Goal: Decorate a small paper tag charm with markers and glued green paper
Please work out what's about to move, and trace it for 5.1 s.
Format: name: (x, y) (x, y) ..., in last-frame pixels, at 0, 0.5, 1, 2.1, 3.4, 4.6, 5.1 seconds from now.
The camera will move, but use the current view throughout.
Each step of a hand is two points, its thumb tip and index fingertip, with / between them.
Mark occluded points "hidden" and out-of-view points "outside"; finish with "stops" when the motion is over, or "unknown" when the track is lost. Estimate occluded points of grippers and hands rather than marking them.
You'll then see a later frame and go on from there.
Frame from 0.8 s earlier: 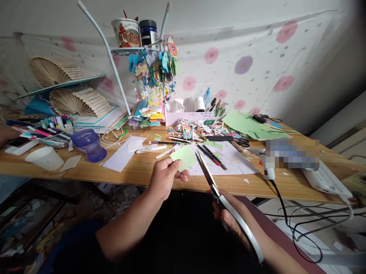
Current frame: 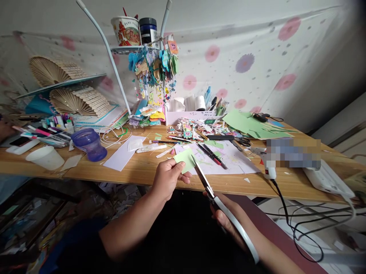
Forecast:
large silver scissors: (214, 196) (213, 196) (214, 196) (208, 193) (227, 154) (225, 158) (216, 197)
small green paper piece: (185, 161) (186, 161) (188, 162) (187, 164) (200, 170) (197, 165) (186, 164)
left hand: (187, 162)/(187, 167) (189, 162)/(188, 167) (191, 162)/(189, 167) (189, 164)/(188, 169) (199, 174)/(197, 177) (196, 168)/(196, 179) (185, 165)/(184, 173)
right hand: (215, 212)/(203, 197) (215, 211)/(203, 197) (214, 211)/(204, 201) (207, 204)/(200, 196) (209, 166)/(214, 155) (209, 167)/(212, 157) (225, 211)/(206, 202)

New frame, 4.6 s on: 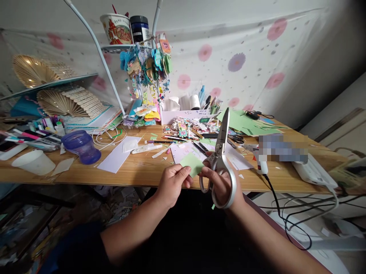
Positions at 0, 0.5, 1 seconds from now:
large silver scissors: (219, 156) (211, 195) (209, 196)
small green paper piece: (192, 164) (181, 163) (180, 161)
left hand: (191, 167)/(191, 178) (180, 164)/(179, 173) (181, 163)/(178, 172)
right hand: (204, 166)/(206, 156) (219, 208)/(202, 201) (213, 206)/(198, 200)

